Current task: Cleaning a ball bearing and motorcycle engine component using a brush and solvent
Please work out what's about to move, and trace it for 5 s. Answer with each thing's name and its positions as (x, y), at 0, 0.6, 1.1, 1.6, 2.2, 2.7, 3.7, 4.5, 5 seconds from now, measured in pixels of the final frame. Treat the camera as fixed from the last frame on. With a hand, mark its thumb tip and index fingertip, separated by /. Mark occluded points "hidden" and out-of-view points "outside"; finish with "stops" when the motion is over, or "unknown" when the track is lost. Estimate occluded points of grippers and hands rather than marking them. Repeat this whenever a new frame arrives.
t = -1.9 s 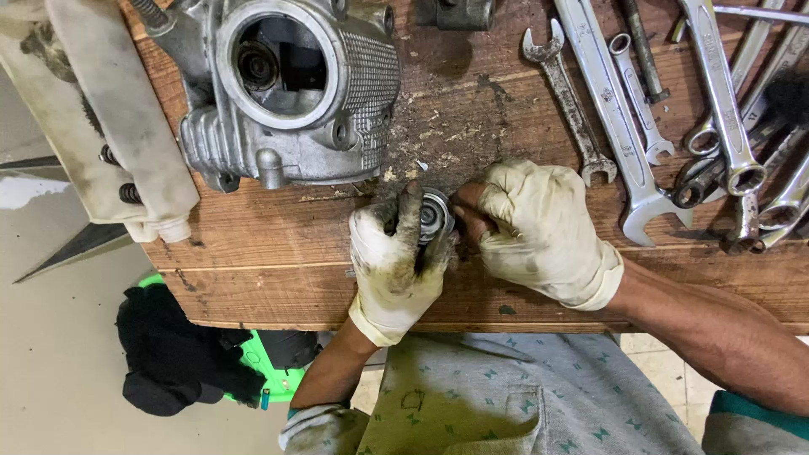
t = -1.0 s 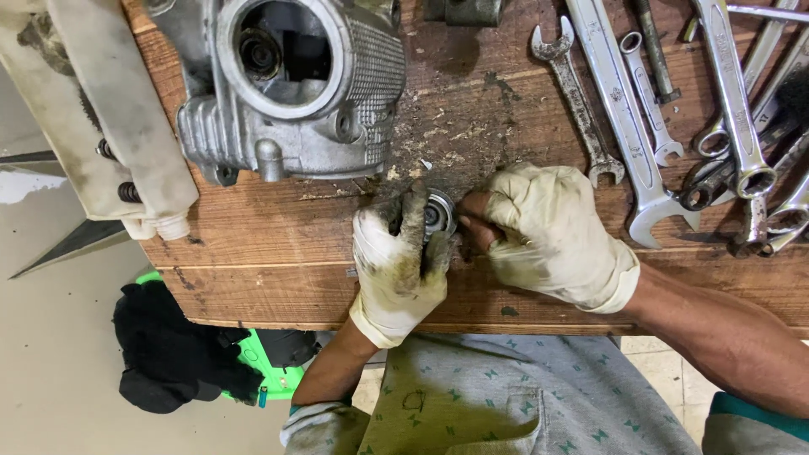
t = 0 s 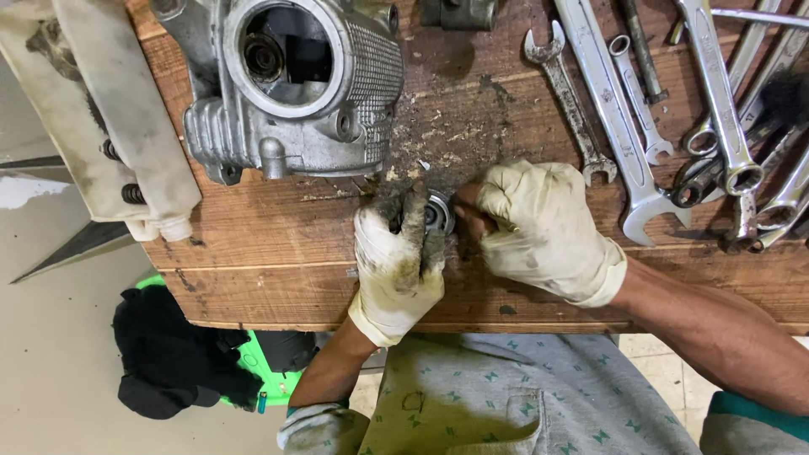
right hand: (468, 207)/(462, 200) (461, 194)/(460, 190) (465, 207)/(462, 201) (493, 229)/(461, 195) (473, 212)/(458, 193) (475, 217)/(460, 201) (482, 223)/(458, 198) (480, 217)/(457, 189) (481, 228)/(459, 210)

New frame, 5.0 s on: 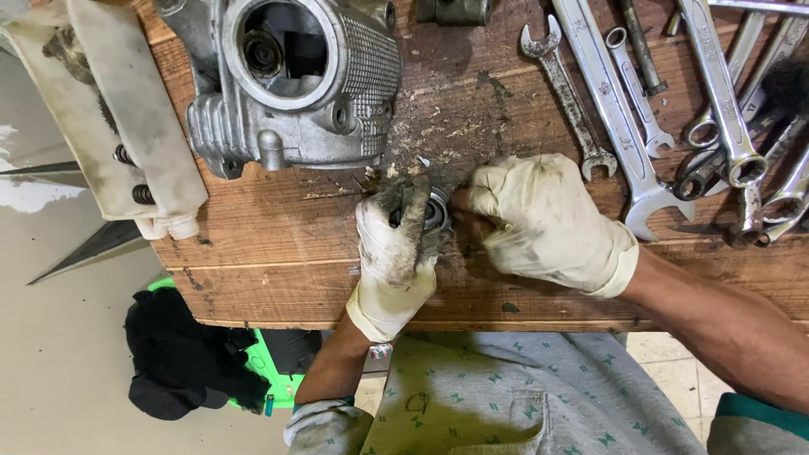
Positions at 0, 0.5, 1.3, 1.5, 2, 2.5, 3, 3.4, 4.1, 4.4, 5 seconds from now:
thin brass-coloured brush tool: (480, 204) (488, 202) (529, 190) (529, 187) (494, 195) (486, 150) (461, 178) (460, 182) (466, 188) (470, 188) (476, 194)
right hand: (479, 223)/(457, 205) (475, 189)/(454, 195) (486, 196)/(476, 179) (488, 193)/(480, 181) (467, 203)/(471, 186) (460, 196)/(513, 204) (456, 200)/(484, 209) (455, 202)/(486, 212) (453, 214)/(476, 217) (455, 214)/(465, 211) (458, 215)/(489, 220)

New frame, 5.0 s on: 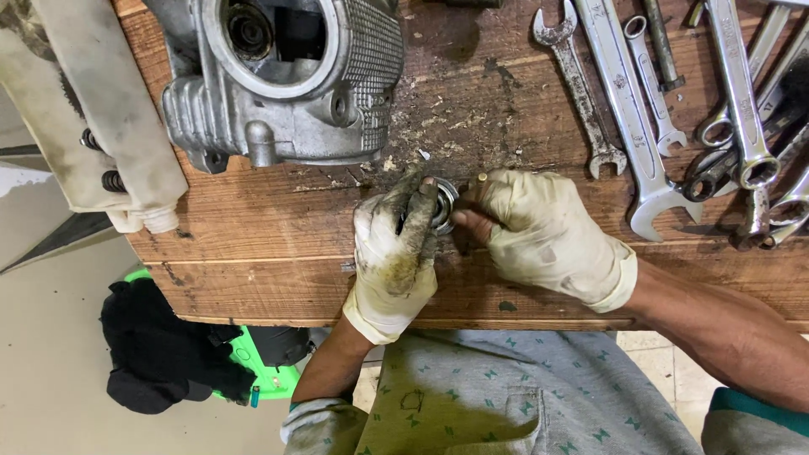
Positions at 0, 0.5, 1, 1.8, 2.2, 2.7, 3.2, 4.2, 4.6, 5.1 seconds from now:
metal shaft with ball bearing: (435, 206) (434, 206) (431, 207) (436, 216) (440, 222) (440, 223) (431, 214) stops
thin brass-coloured brush tool: (478, 192) (485, 178) (517, 186) (581, 193) (562, 185) (518, 197) (521, 219) (505, 210) stops
left hand: (422, 245)/(430, 183) (424, 234)/(429, 186) (420, 236)/(427, 185) (466, 377)/(443, 317) (469, 251)/(422, 195) (466, 243)/(425, 194) (459, 232)/(415, 187) (459, 232)/(426, 184) stops
right hand: (459, 213)/(491, 220) (462, 182)/(468, 176) (480, 204)/(490, 182) (518, 197)/(527, 182) (503, 189)/(517, 178) (476, 199)/(495, 194) (480, 222)/(484, 219) (478, 215)/(478, 214) (474, 207)/(485, 218) (483, 204)/(480, 201)

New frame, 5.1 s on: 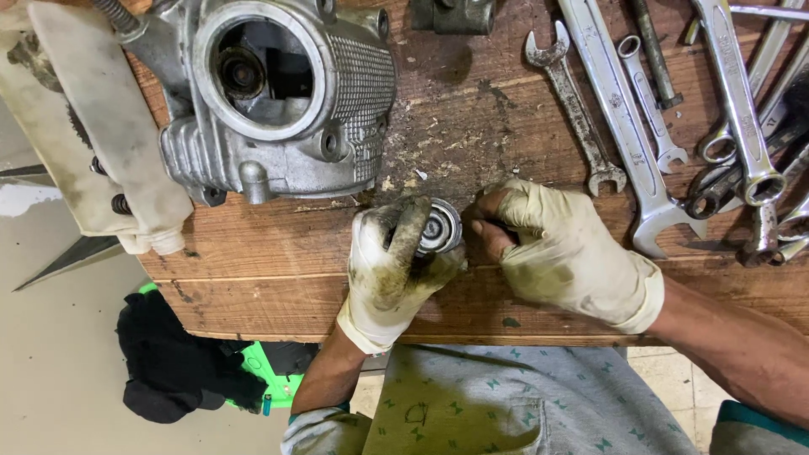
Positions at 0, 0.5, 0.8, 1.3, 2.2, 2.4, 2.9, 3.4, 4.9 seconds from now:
thin brass-coloured brush tool: (501, 225) (498, 224) (499, 226) (501, 233) (490, 228) (485, 228) (498, 256) (495, 237) (481, 237)
right hand: (480, 222)/(477, 219) (479, 220)/(474, 219) (478, 222)/(470, 221) (475, 234)/(473, 232) (478, 230)/(471, 225) (476, 242)/(471, 235) (518, 256)/(464, 234) (492, 244)/(464, 215) (499, 250)/(474, 233)

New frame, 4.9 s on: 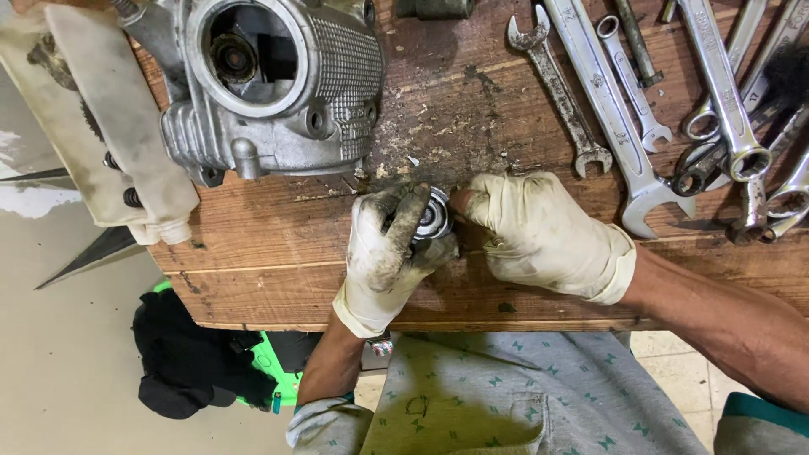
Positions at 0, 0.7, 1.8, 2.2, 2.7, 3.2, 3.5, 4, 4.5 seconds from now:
metal shaft with ball bearing: (426, 215) (427, 254) (429, 205) stops
thin brass-coloured brush tool: (473, 222) (529, 194) (493, 209) (489, 221) (489, 227) (486, 229) (486, 226) (482, 248) (479, 225)
left hand: (450, 232)/(427, 189) (441, 285)/(422, 227) (449, 226)/(424, 178) (435, 224)/(424, 182) (426, 230)/(427, 178) (418, 251)/(432, 177) (423, 238)/(433, 176) (431, 235)/(434, 178) (424, 240)/(431, 185)
right hand: (491, 235)/(466, 218) (478, 185)/(475, 184) (468, 204)/(464, 190) (509, 226)/(453, 194) (487, 223)/(448, 216) (483, 218)/(458, 207) (472, 212)/(458, 213) (458, 221)/(457, 221) (468, 221)/(453, 211)

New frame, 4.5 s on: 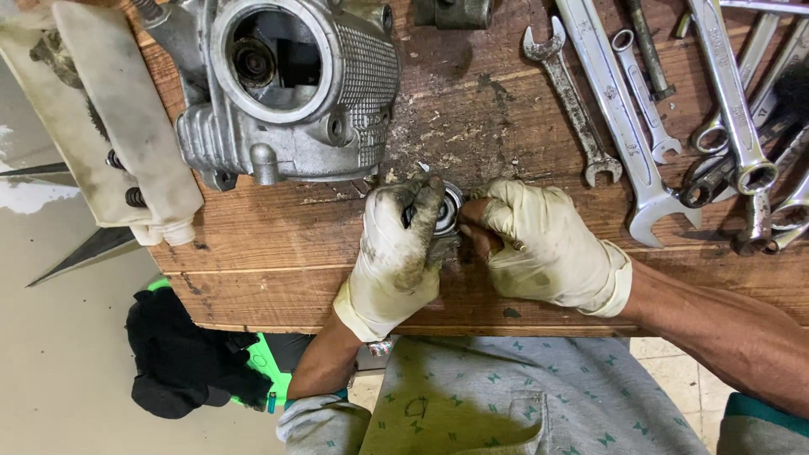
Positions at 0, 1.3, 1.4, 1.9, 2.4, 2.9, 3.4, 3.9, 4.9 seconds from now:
thin brass-coloured brush tool: (487, 230) (494, 240) (494, 240) (490, 227) (491, 206) (497, 275) (516, 196) (503, 235) (516, 237)
left hand: (430, 243)/(441, 188) (443, 243)/(437, 185) (446, 239)/(436, 183) (443, 234)/(428, 180) (434, 259)/(437, 181) (439, 238)/(434, 183) (437, 237)/(435, 185) (439, 256)/(439, 185) (434, 257)/(433, 190)
right hand: (475, 226)/(461, 215) (472, 218)/(477, 213) (469, 222)/(473, 217) (469, 228)/(465, 216) (481, 195)/(470, 190) (470, 242)/(477, 230) (490, 184)/(482, 185) (502, 222)/(484, 215) (493, 224)/(473, 222)

